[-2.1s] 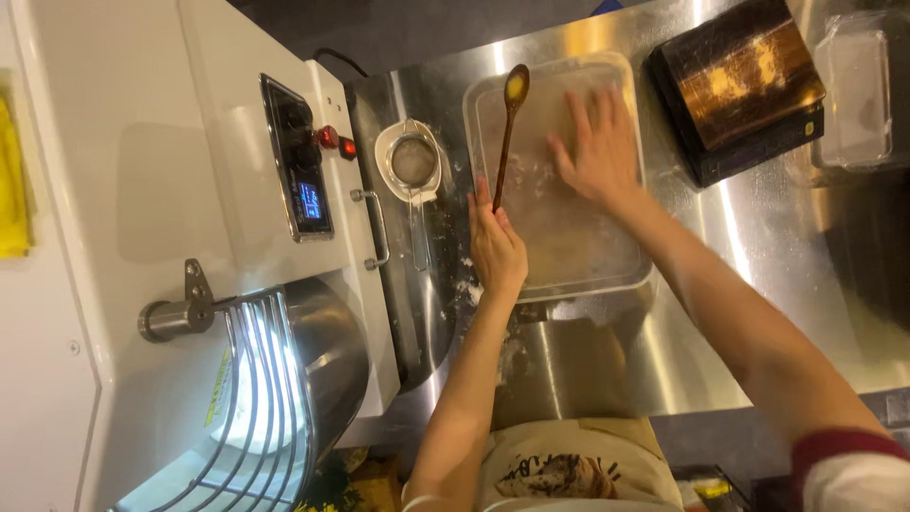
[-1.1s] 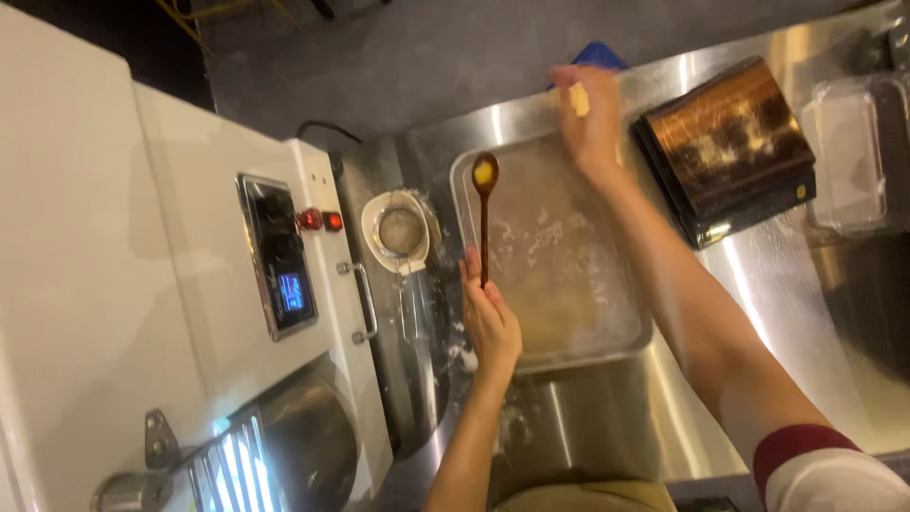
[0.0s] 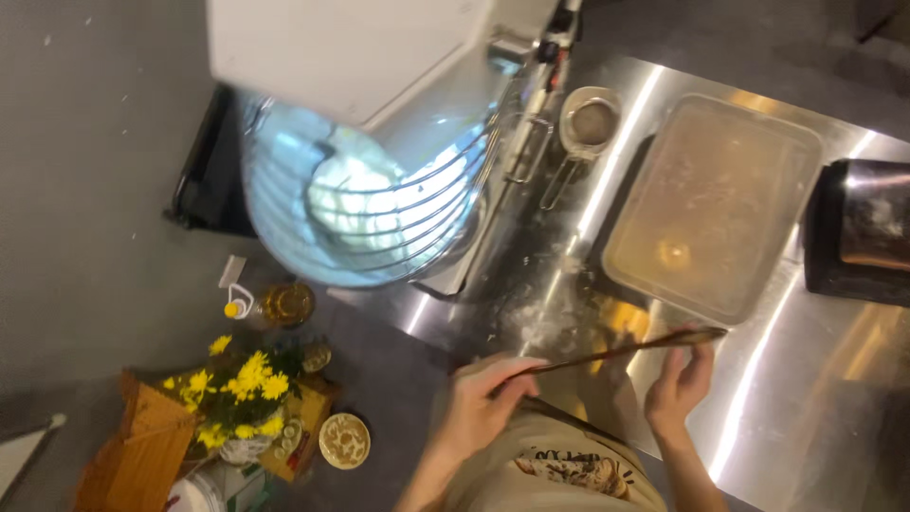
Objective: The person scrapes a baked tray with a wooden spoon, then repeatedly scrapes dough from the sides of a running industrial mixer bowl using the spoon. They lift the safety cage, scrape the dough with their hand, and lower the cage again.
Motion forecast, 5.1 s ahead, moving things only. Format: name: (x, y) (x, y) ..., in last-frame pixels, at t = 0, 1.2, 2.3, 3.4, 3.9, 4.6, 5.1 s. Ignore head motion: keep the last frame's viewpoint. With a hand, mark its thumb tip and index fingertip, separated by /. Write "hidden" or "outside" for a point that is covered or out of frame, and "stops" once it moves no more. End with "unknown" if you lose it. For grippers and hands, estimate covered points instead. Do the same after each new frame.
long wooden spoon: (614, 353) (162, 280) (529, 467) (196, 388) (174, 343) (177, 331) (256, 238)
wire mixer safety cage: (391, 206) (391, 206) (391, 206) (391, 206) (391, 206) (376, 186) outside
left hand: (525, 378)/(536, 359) (42, 301)/(79, 301) (441, 431)/(476, 430) (84, 415)/(126, 403) (16, 352)/(77, 352) (48, 337)/(98, 342) (181, 260)/(207, 251)
right hand: (673, 347)/(686, 326) (361, 319)/(372, 308) (489, 460)/(472, 433) (410, 301)/(399, 282) (389, 306)/(388, 273) (332, 278)/(335, 265) outside

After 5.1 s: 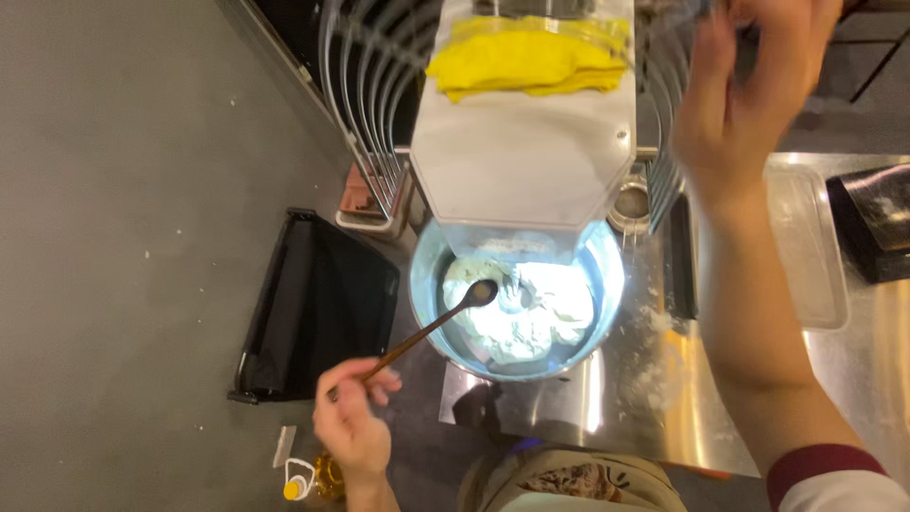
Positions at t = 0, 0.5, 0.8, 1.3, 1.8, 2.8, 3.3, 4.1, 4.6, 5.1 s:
long wooden spoon: (419, 336) (472, 326) (460, 306) hidden hidden (431, 270) (429, 284) (436, 287) (433, 271) (426, 259)
wire mixer safety cage: (505, 50) (588, 83) (631, 100) stops
left hand: (354, 381)/(372, 365) (465, 342)/(467, 324) (448, 329)/(440, 318) (396, 307)/(397, 306) (406, 330)/(409, 324) (417, 302)/(420, 274) (411, 314)/(416, 288) (411, 331)/(416, 323) (425, 302)/(426, 294) (427, 274)/(417, 265)

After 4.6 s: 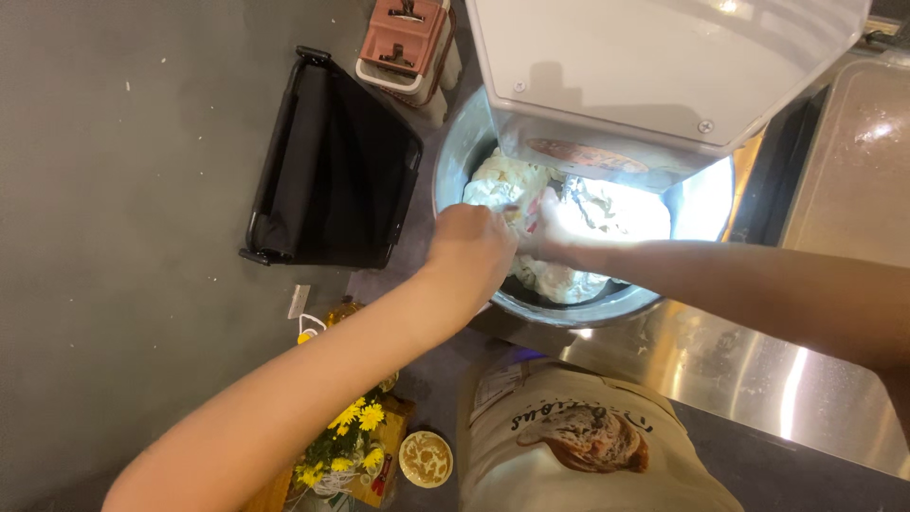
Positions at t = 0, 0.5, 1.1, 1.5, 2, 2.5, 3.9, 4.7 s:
long wooden spoon: (505, 213) (496, 191) (512, 192) (490, 186) (486, 202) (447, 233) (494, 230) (514, 255)
left hand: (487, 249)/(489, 237) (495, 210)/(484, 196) (496, 240)/(495, 236) (475, 237)/(466, 210) (467, 258)/(466, 221) (411, 277)/(428, 245) (447, 254)/(468, 225) (469, 274)/(469, 268)
right hand: (515, 248)/(535, 215) (537, 198)/(529, 190) (537, 184)/(525, 192) (537, 177)/(529, 178) (534, 178)/(520, 174) (543, 225)/(532, 230) (716, 301)/(702, 270) (544, 272)/(541, 251)

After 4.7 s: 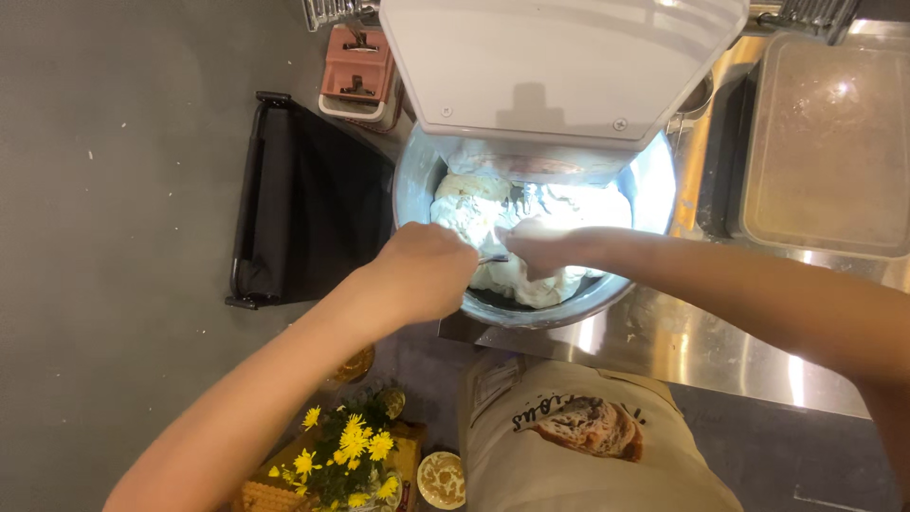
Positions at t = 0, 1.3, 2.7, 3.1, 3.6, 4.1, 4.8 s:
long wooden spoon: (486, 260) (488, 245) (489, 202) (491, 199) (491, 212) (482, 216) (518, 243)
left hand: (445, 285)/(444, 280) (453, 243)/(458, 248) (466, 223)/(470, 204) (463, 214)/(458, 219) (449, 224)/(448, 224) (455, 241)/(451, 242) (492, 261)/(489, 259)
right hand: (527, 268)/(521, 248) (514, 262)/(506, 219) (641, 219)/(641, 194) (639, 203)/(656, 179) (642, 207)/(683, 170) (644, 211)/(689, 170) (642, 211)/(678, 173)

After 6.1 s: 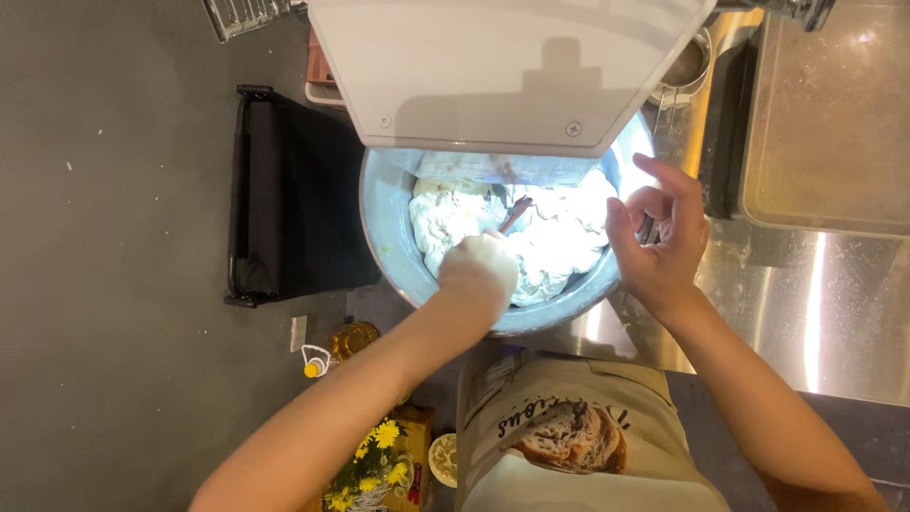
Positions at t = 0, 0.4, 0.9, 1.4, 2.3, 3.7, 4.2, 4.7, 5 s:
long wooden spoon: (505, 225) (504, 250) (506, 242) (510, 237) (536, 243) (491, 258) (474, 251) (485, 247) (487, 245)
left hand: (496, 255)/(488, 252) (487, 289)/(488, 284) (509, 283)/(501, 284) (523, 273)/(513, 280) (526, 296)/(526, 292) (467, 298)/(469, 300) (458, 284)/(461, 288) (465, 274)/(467, 275) (468, 275)/(468, 273)
right hand: (611, 203)/(644, 163) (613, 207)/(649, 170) (622, 214)/(653, 173) (626, 211)/(653, 172) (630, 220)/(656, 184) (643, 215)/(664, 183) stops

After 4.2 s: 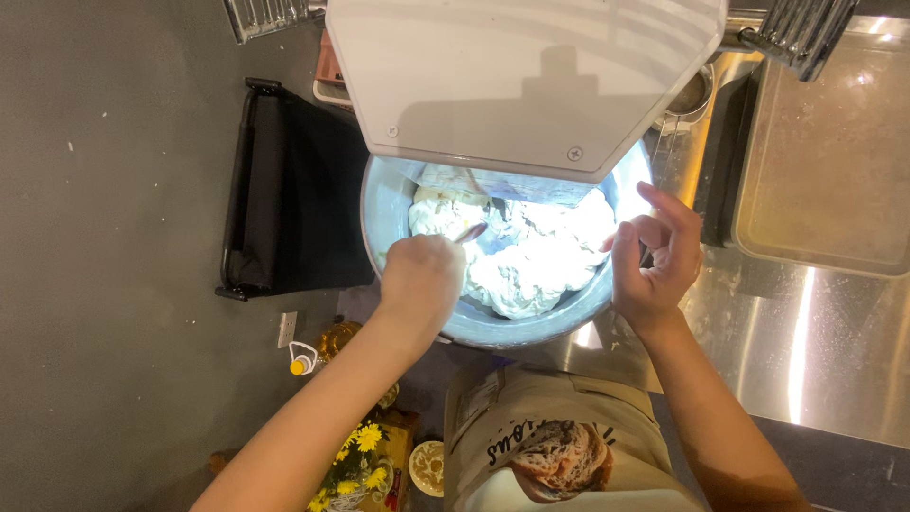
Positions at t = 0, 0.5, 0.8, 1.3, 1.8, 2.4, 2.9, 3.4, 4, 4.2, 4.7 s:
long wooden spoon: (461, 240) (472, 238) (475, 237) (485, 259) (473, 225) (481, 213) (495, 229) stops
left hand: (441, 271)/(444, 276) (450, 262)/(451, 264) (452, 264)/(453, 263) (454, 273)/(454, 276) (431, 266)/(448, 225) (462, 252)/(469, 210) (462, 280)/(475, 224) (461, 273)/(470, 226) (469, 257)/(476, 216) (464, 259)/(471, 221) (472, 260)/(479, 221)

